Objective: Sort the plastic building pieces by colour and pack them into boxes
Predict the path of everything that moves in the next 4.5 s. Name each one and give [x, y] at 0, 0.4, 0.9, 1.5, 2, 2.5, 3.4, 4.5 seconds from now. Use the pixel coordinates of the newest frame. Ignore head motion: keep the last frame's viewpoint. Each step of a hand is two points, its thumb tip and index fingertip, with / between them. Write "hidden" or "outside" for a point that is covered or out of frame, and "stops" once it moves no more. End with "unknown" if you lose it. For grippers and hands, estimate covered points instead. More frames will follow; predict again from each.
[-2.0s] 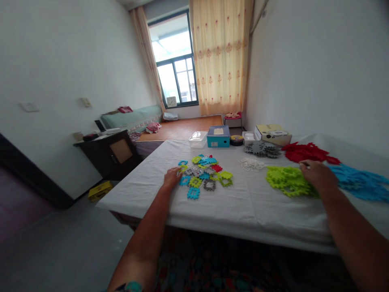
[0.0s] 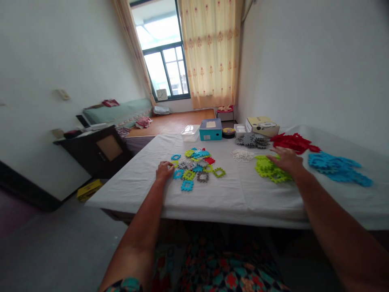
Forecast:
lime green building piece: [172, 165] [170, 166] [229, 161] hidden hidden hidden hidden hidden
lime green square frame piece: [219, 173] [219, 173] [219, 173] [219, 173] [222, 167] [278, 152] hidden hidden
lime green square tile: [208, 169] [208, 169] [208, 169] [208, 169] [208, 169] [208, 169] [218, 167] [264, 157]
left hand: [172, 167]/[173, 166] [173, 166]/[170, 165] [224, 175]/[225, 163] [173, 159]/[174, 157] [170, 162]/[171, 159] [173, 163]/[174, 160] stops
right hand: [267, 155]/[269, 151] [235, 163]/[232, 158] [229, 159]/[226, 156] [241, 161]/[240, 158] [226, 172]/[226, 172] [280, 146]/[279, 148] [222, 167]/[222, 166] [261, 161]/[263, 157]

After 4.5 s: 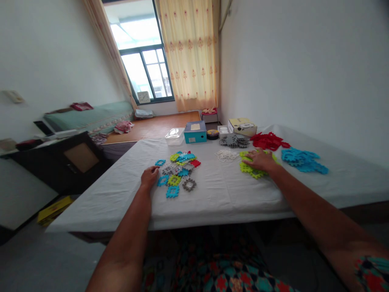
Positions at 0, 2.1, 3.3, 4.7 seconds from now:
right hand: [244, 161]/[246, 157] [264, 143]/[271, 140] [189, 156]/[189, 157] [263, 143]/[263, 139]

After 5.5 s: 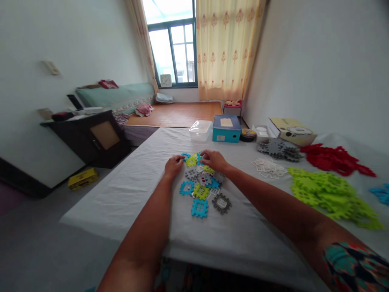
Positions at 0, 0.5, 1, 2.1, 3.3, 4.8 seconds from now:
solid blue square tile: hidden [210, 157] [210, 157] [210, 157] [210, 157] outside

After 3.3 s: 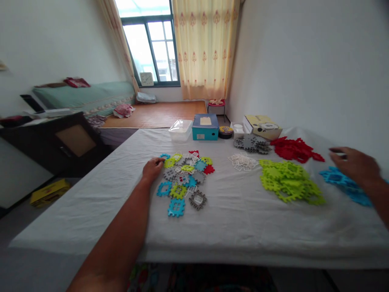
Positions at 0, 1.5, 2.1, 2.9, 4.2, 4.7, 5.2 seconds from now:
solid blue square tile: [200, 165] [372, 175] hidden hidden hidden hidden hidden
lime green toothed tile: [207, 161] [207, 161] [208, 161] [278, 166] hidden hidden hidden
white window insert: hidden hidden hidden hidden [202, 161] [217, 153] [227, 156]
right hand: [326, 153]/[329, 155] [386, 172]/[386, 176] [214, 169]/[209, 161] [276, 166]/[281, 159] [205, 162]/[202, 159] [215, 153]/[214, 152] [199, 166]/[194, 159]

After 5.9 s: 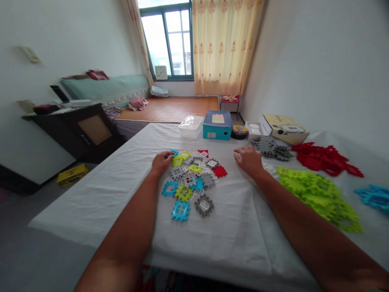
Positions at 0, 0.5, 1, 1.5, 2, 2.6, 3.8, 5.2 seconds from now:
white window insert: hidden [205, 174] [204, 171] [240, 155] hidden hidden hidden hidden
white window insert: hidden hidden hidden [211, 175] [209, 173] [217, 176] [241, 158] hidden
solid grey square tile: [207, 180] [217, 187] [222, 188] stops
right hand: [234, 153]/[234, 151] [210, 182]/[207, 177] [207, 173]/[204, 173] [238, 155]/[238, 154] [210, 174]/[211, 174] [225, 159]/[221, 158] [241, 155]/[242, 156] [215, 164]/[212, 158]

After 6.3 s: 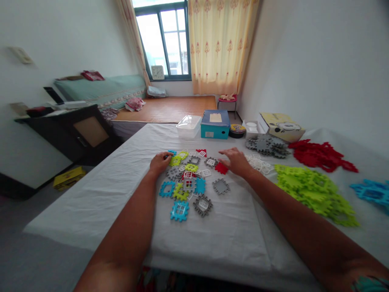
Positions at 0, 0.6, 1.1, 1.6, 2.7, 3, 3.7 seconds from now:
white window insert: hidden [212, 165] [207, 173] [239, 154] hidden hidden hidden
white window insert: hidden hidden hidden hidden [230, 155] [239, 151] hidden
right hand: [221, 160]/[220, 154] [218, 162]/[211, 151] [209, 181]/[206, 176] [238, 154]/[236, 155] [228, 153]/[229, 155] [236, 151]/[239, 152] [218, 161]/[213, 159]

